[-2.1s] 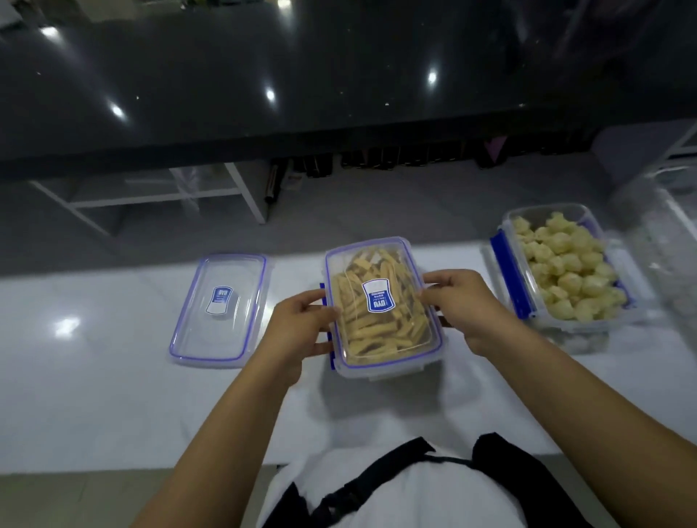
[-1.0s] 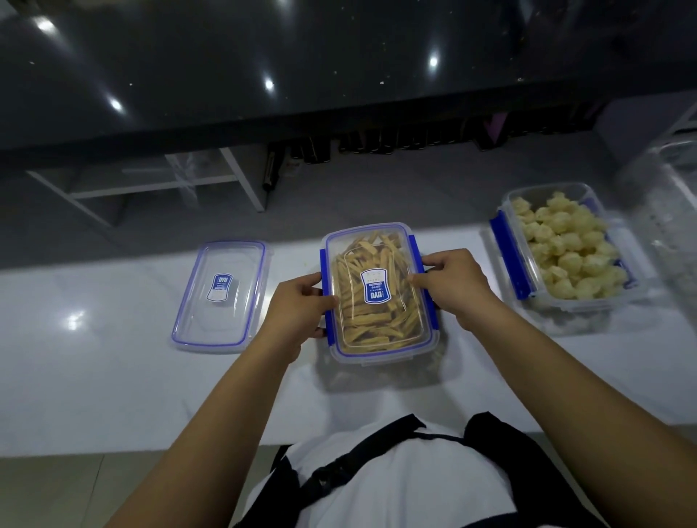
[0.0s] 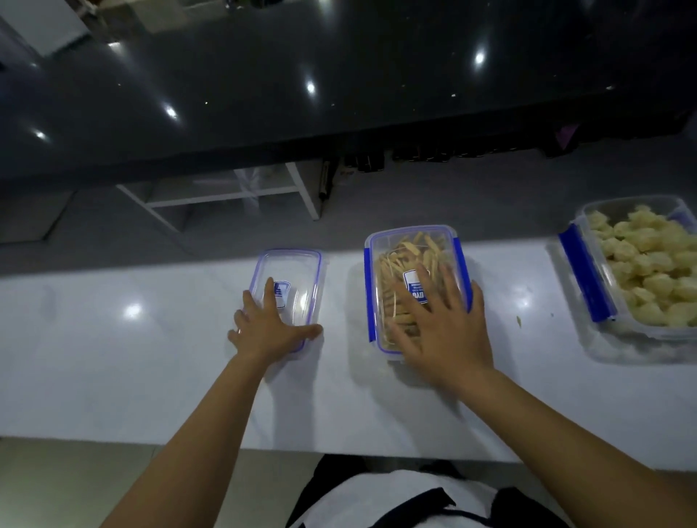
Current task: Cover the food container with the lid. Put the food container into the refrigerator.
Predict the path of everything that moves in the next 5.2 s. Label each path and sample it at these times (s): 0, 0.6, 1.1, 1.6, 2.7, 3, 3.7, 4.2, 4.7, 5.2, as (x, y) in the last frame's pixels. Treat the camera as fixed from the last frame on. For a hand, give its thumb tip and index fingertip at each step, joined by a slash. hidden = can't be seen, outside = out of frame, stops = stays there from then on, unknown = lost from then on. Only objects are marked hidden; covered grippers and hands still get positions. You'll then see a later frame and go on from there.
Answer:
clear food container with pale round pieces: (643, 269) (643, 269) (643, 269) (643, 269) (643, 269) (643, 269) (643, 269) (649, 300) (658, 303) outside
clear lid with blue rim (round-piece container): (283, 297) (348, 301) (584, 382) (696, 261) outside outside (656, 290) (666, 288) (678, 292) outside
left hand: (321, 325)/(267, 279) (399, 396)/(352, 273) (509, 401)/(527, 351) (629, 296)/(613, 248) (644, 246)/(649, 223) (624, 271)/(632, 244) (598, 289)/(557, 266) (592, 283)/(572, 262) (634, 314)/(586, 272) (664, 320)/(618, 262)
right hand: (394, 320)/(403, 280) (406, 342)/(426, 299) (642, 416)/(691, 376) outside outside outside outside outside outside outside

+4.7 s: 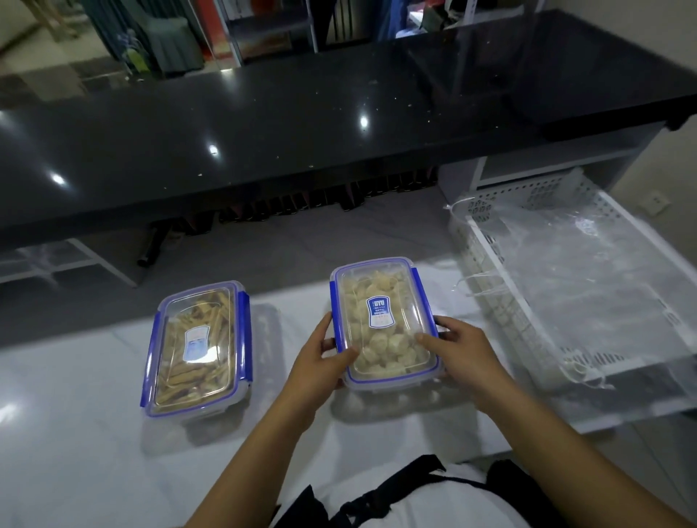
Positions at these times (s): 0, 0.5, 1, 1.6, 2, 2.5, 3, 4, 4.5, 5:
clear food container with pale round pieces: (383, 327) (377, 320) (387, 452) outside hidden hidden hidden hidden hidden hidden
clear lid with blue rim (round-piece container): (381, 317) (375, 308) (380, 441) outside hidden hidden hidden hidden hidden hidden
left hand: (360, 340)/(338, 308) (339, 346)/(322, 301) (321, 470)/(351, 412) outside unknown
right hand: (412, 333)/(418, 316) (417, 353)/(412, 330) outside/(435, 507) outside unknown

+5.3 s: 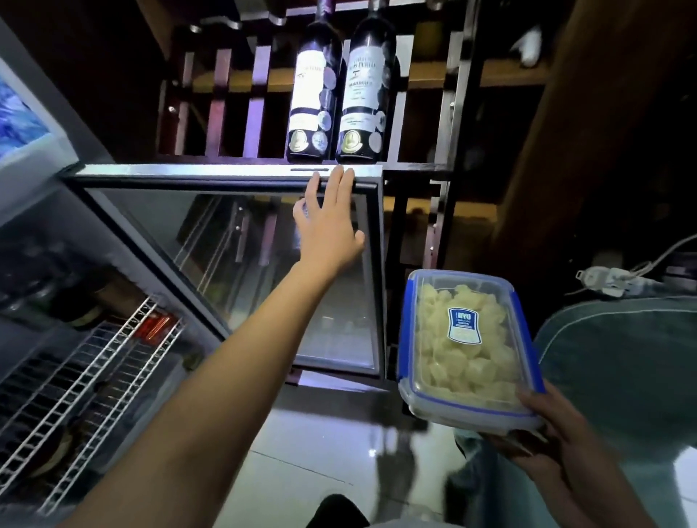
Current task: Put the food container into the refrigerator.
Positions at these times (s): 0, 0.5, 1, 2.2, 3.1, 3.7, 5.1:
clear food container with pale round pieces: (467, 349) (280, 347) (109, 378) (49, 351) (57, 351) stops
clear lid with blue rim (round-piece container): (466, 334) (266, 335) (89, 372) (36, 347) (41, 349) stops
glass refrigerator door: (261, 267) (282, 244) stops
left hand: (357, 231)/(347, 172) (236, 388)/(222, 343) (70, 422)/(40, 408) (53, 374)/(35, 363) (96, 387)/(35, 378) outside unknown
right hand: (519, 399)/(507, 366) (315, 373)/(318, 342) (123, 362)/(129, 341) (88, 340)/(93, 339) (81, 362)/(71, 345) outside unknown

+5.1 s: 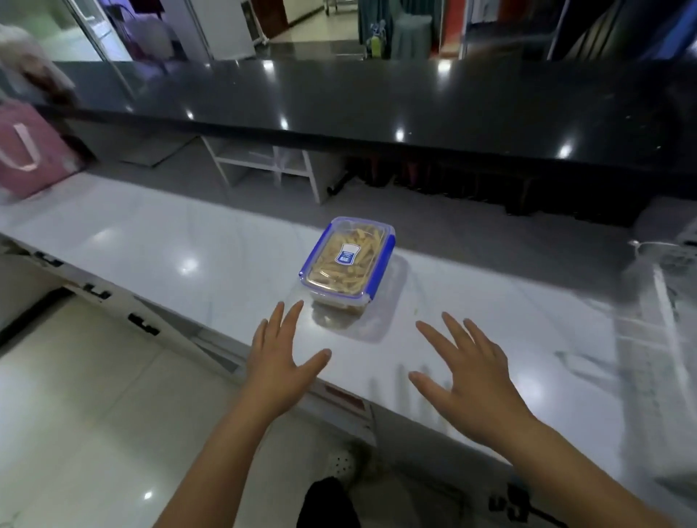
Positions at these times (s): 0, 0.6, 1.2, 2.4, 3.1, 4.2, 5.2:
left hand: (327, 349)/(298, 301) (320, 255)/(321, 235) (324, 261)/(336, 238) unknown
right hand: (411, 370)/(419, 317) (360, 262)/(377, 245) (364, 278)/(399, 267) unknown

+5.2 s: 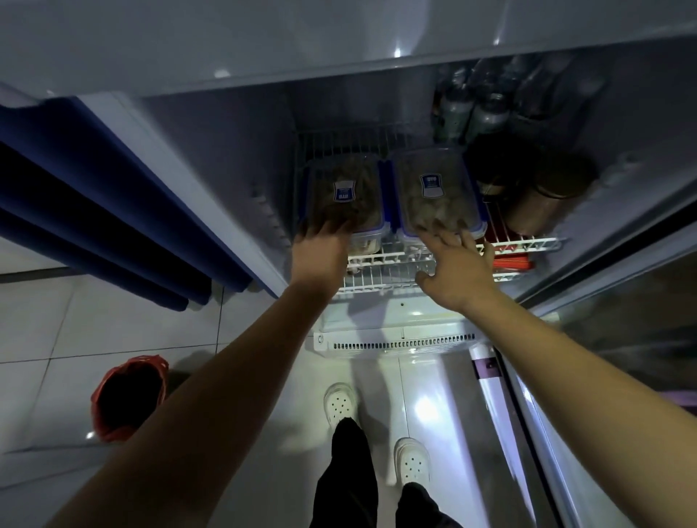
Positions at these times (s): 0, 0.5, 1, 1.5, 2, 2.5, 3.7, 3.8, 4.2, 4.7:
glass refrigerator door: (632, 348) (632, 348) (632, 348) (632, 348) outside outside (478, 348) (488, 318) (483, 300) (331, 481)
left hand: (334, 255)/(349, 222) (335, 274)/(353, 228) (367, 281)/(365, 229) outside unknown
right hand: (415, 269)/(419, 225) (415, 276)/(419, 224) (425, 288)/(431, 227) unknown

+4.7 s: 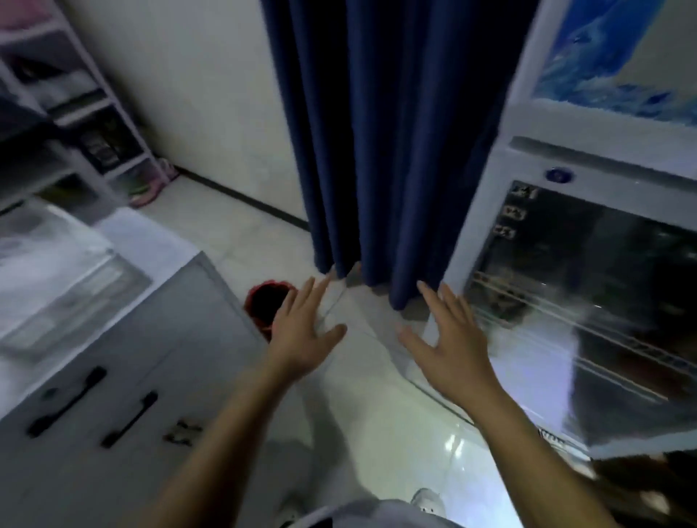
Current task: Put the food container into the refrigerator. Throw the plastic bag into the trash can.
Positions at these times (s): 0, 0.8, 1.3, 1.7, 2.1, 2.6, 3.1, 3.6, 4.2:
clear plastic bag: (44, 267) (44, 267) (44, 267) outside outside stops
clear plastic bag: hidden hidden hidden (2, 285) (2, 285) (2, 285) (2, 285) outside outside
left hand: (351, 320)/(332, 272) outside outside outside outside outside outside outside outside
right hand: (405, 323)/(428, 277) (69, 321)/(71, 283) (46, 266)/(34, 253) outside outside outside (59, 296)/(47, 287) outside outside

